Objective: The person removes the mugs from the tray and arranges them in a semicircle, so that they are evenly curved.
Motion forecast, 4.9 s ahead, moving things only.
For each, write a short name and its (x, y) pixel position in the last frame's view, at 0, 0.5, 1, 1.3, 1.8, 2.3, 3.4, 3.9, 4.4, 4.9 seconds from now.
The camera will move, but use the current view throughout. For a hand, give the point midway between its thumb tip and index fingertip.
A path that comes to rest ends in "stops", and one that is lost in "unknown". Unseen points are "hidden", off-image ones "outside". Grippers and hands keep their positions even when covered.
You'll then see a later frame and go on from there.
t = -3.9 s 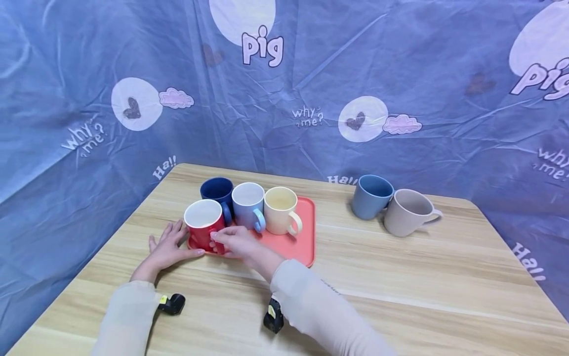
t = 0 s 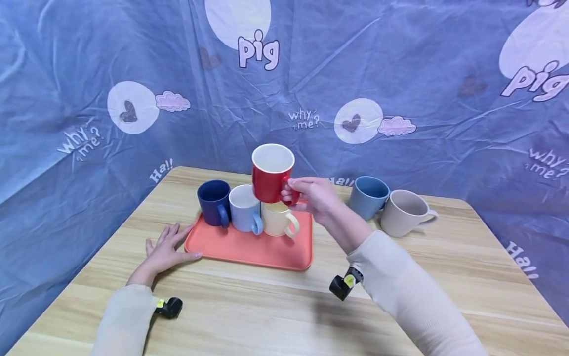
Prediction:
red mug with white interior: (272, 173) (313, 172) (338, 187) (348, 198) (369, 217) (390, 230) (432, 244) stops
right hand: (291, 184) (330, 182) (358, 198) (371, 212) (395, 235) (418, 252) (463, 265) (467, 263) stops

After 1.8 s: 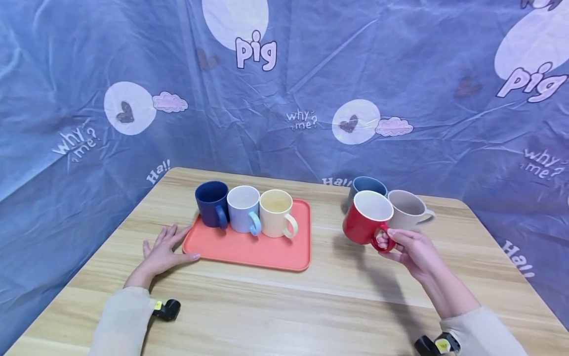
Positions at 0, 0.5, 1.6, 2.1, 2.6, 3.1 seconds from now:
red mug with white interior: (367, 218) (388, 230) (430, 244) stops
right hand: (393, 235) (416, 252) (461, 265) (464, 262) stops

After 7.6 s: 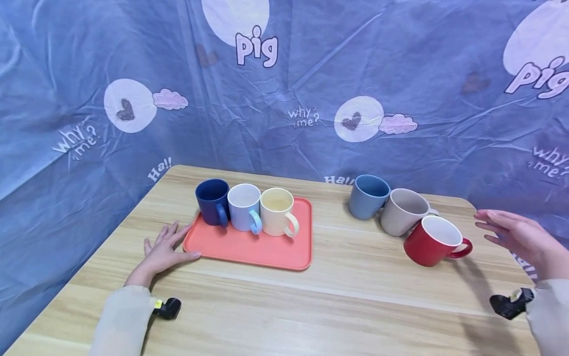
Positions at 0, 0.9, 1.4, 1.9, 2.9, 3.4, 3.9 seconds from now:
right hand: (493, 217) (360, 195) (314, 211) (298, 220) (291, 220) (290, 222) (301, 221)

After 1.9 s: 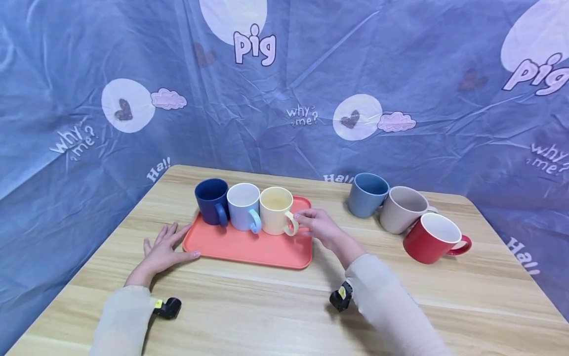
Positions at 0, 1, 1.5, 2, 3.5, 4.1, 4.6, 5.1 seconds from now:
pale yellow mug: (276, 211) (275, 211) (276, 211) (285, 208) (356, 230) (391, 248) (418, 263) (437, 269)
right hand: (298, 219) (290, 219) (290, 221) (301, 220) (384, 251) (428, 273) (459, 291) (479, 300)

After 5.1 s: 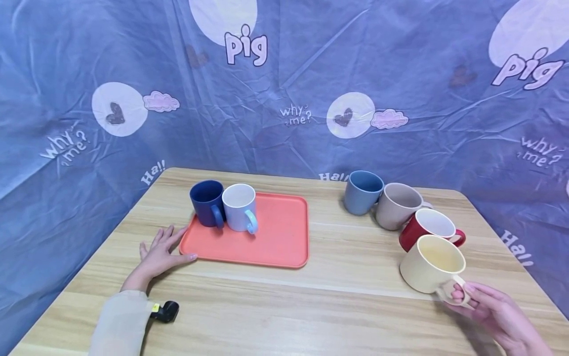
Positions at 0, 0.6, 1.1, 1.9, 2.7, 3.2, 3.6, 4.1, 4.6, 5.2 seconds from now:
pale yellow mug: (432, 264) (448, 268) (452, 267) (453, 267) (453, 268) (451, 268) (451, 268) (447, 267) stops
right hand: (474, 293) (485, 298) (489, 297) (494, 295) (496, 294) (494, 296) (494, 299) (494, 298) (496, 294) (504, 247)

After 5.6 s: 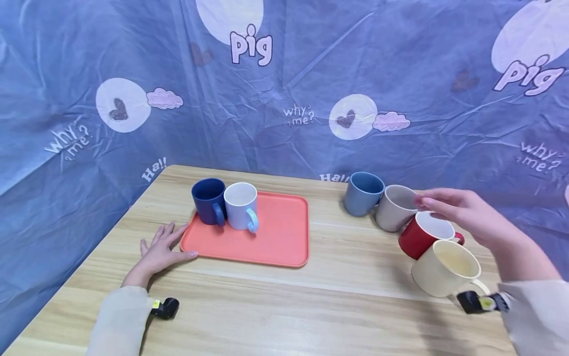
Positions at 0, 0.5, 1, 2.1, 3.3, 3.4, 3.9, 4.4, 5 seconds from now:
light blue mug with white interior: (241, 206) (241, 206) (241, 206) (241, 206) (249, 208) (251, 205) (257, 198) (278, 200) (307, 213)
right hand: (428, 203) (327, 198) (275, 211) (252, 217) (258, 223) (260, 222) (271, 215) (294, 218) (329, 234)

